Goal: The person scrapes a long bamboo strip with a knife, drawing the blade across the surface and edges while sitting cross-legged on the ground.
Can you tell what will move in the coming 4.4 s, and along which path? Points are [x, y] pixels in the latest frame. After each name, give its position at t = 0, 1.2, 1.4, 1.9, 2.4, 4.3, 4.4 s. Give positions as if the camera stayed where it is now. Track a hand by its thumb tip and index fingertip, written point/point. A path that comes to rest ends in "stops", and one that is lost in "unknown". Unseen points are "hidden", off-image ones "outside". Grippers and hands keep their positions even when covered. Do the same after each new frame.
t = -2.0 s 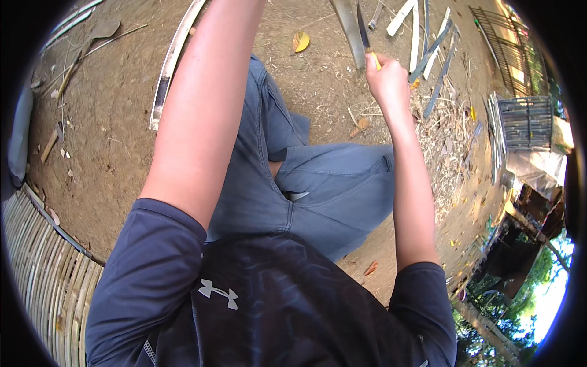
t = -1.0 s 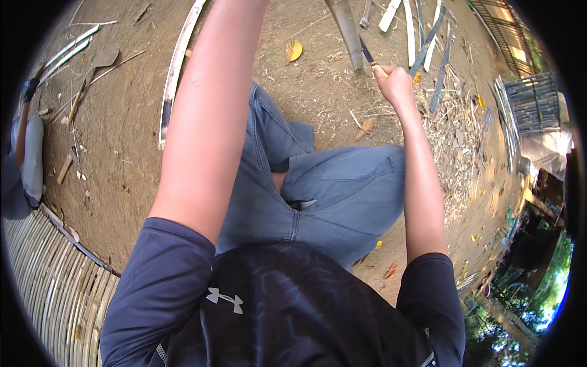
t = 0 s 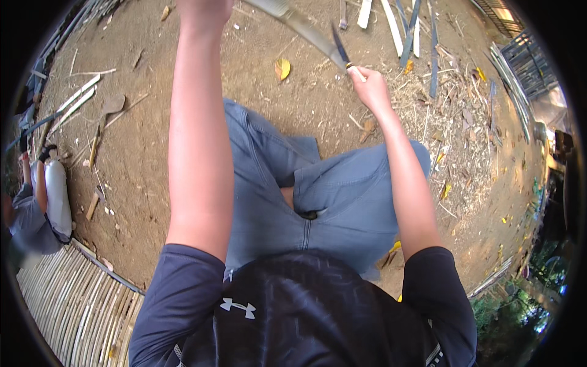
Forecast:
long bamboo strip: [266, 6] [220, 8] [222, 9] [230, 4] [220, 8] [231, 1] outside
yellow-handled knife: [348, 63] [323, 58] [338, 64] [344, 63] [345, 64] [348, 72] [353, 73]
left hand: outside outside/[164, 0] outside/[162, 6] outside outside/[163, 1] outside outside
right hand: [352, 70]/[352, 70] [334, 70]/[337, 70] [340, 73]/[344, 76] [341, 72]/[343, 76] [343, 71]/[343, 76] [347, 80]/[348, 84] [349, 82]/[350, 86]

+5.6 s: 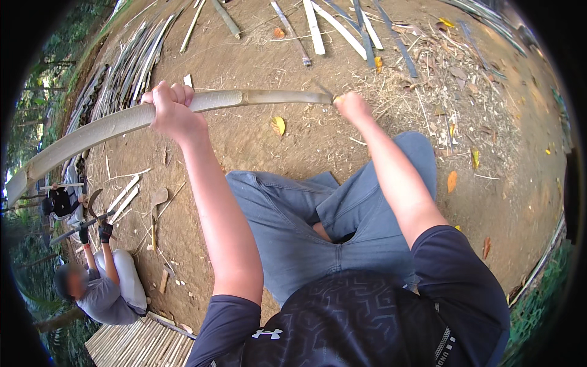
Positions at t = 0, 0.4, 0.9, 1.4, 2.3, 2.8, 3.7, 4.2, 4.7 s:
long bamboo strip: [204, 101] [204, 103] [202, 112] [213, 142] [212, 144] [215, 144] [220, 143] [221, 143] [223, 135]
yellow-handled knife: [332, 96] [343, 107] [343, 113] [301, 141] [306, 166] [310, 163] [317, 160] [311, 167] [299, 162]
left hand: [166, 82]/[160, 105] [166, 85]/[160, 105] [177, 92]/[172, 110] [186, 121]/[188, 142] [184, 126]/[186, 149] unknown
right hand: [338, 101]/[343, 104] [339, 108]/[346, 111] [344, 117]/[346, 126] [310, 148]/[311, 143] [314, 165]/[319, 177] [321, 161]/[322, 174] [327, 160]/[329, 172] [320, 165]/[324, 178] [312, 170]/[320, 174]

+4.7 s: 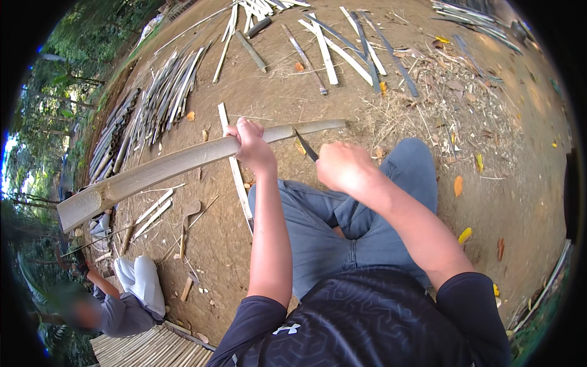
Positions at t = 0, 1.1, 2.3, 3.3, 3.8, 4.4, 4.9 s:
yellow-handled knife: [316, 159] [329, 160] [322, 157] [323, 159] [323, 160] [319, 163] [316, 161]
left hand: [241, 119]/[241, 135] [242, 121]/[240, 139] [247, 119]/[247, 137] [243, 124]/[240, 142] [241, 124]/[240, 141] [232, 130]/[231, 146] [233, 130]/[231, 147]
right hand: [326, 163]/[333, 169] [337, 162]/[348, 165] [342, 163]/[339, 158] [329, 161]/[342, 160] [328, 162]/[341, 162] [327, 165]/[339, 164] [334, 165]/[333, 162]

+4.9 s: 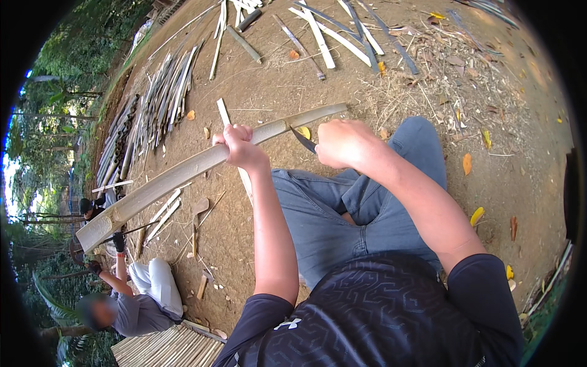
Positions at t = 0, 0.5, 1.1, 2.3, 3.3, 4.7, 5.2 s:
long bamboo strip: [254, 135] [254, 135] [256, 137] [251, 136] [249, 134] [239, 138] [240, 137]
yellow-handled knife: [316, 149] [317, 150] [323, 140] [315, 131] [313, 129] [302, 130] [332, 118]
left hand: [228, 125]/[228, 143] [228, 127]/[228, 143] [228, 128]/[229, 144] [225, 124]/[227, 138] [223, 126]/[227, 138] [213, 132]/[211, 143] [219, 122]/[215, 133]
right hand: [334, 151]/[333, 147] [326, 151]/[336, 149] [332, 147]/[344, 152] [321, 132]/[323, 133] [320, 141]/[321, 129] [318, 135]/[316, 124] [346, 120]/[344, 112]

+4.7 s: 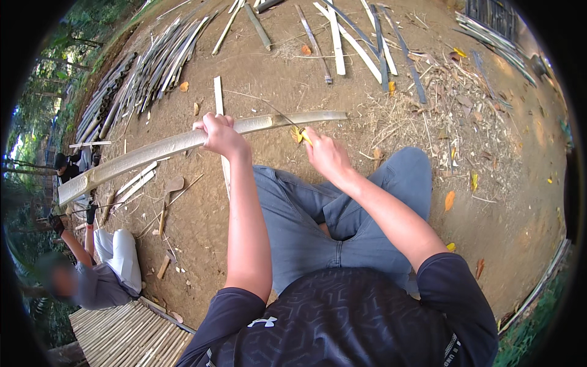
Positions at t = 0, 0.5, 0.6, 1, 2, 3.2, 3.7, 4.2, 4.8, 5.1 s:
long bamboo strip: [237, 127] [239, 127] [242, 121] [245, 115] [246, 122] [245, 119] [259, 116] [261, 94] [245, 68] [234, 76]
yellow-handled knife: [301, 131] [333, 126] [333, 126] [346, 126] [333, 120] [334, 138] [333, 133] [355, 145] stops
left hand: [211, 114]/[206, 125] [219, 104]/[213, 116] [217, 106]/[211, 119] [218, 98]/[212, 111] [218, 106]/[212, 121] [218, 106]/[208, 110] [231, 95]/[230, 111] [243, 65]/[243, 85] [146, 23]/[156, 20] [95, 36]/[100, 57]
right hand: [316, 141]/[317, 128] [347, 131]/[347, 122] [338, 133]/[338, 126] [341, 132]/[341, 125] [336, 131]/[339, 130] [333, 140]/[331, 147] [340, 140]/[334, 147] [360, 150]/[349, 157] stops

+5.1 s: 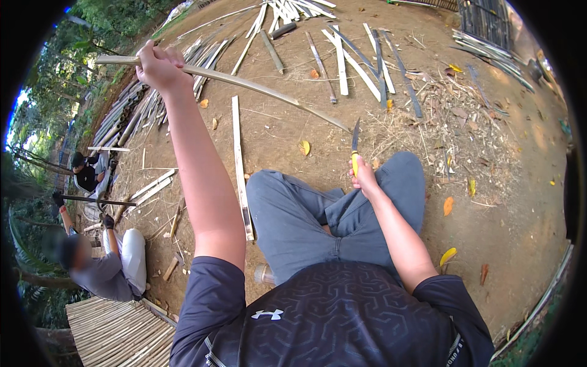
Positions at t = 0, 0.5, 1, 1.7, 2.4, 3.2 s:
long bamboo strip: [251, 85] [262, 88] [258, 93] [262, 104] [255, 106] [261, 108]
yellow-handled knife: [354, 151] [358, 137] [311, 113] [302, 117] [307, 119] [328, 120]
left hand: [152, 40]/[154, 57] [192, 66]/[191, 68] [197, 75]/[201, 87] [200, 86]/[199, 99] [190, 97]/[193, 109] [180, 112]/[188, 124]
right hand: [359, 156]/[350, 163] [359, 142]/[353, 146] [308, 118]/[312, 130] [302, 120]/[309, 134] [320, 121]/[325, 131] [329, 123]/[332, 134]

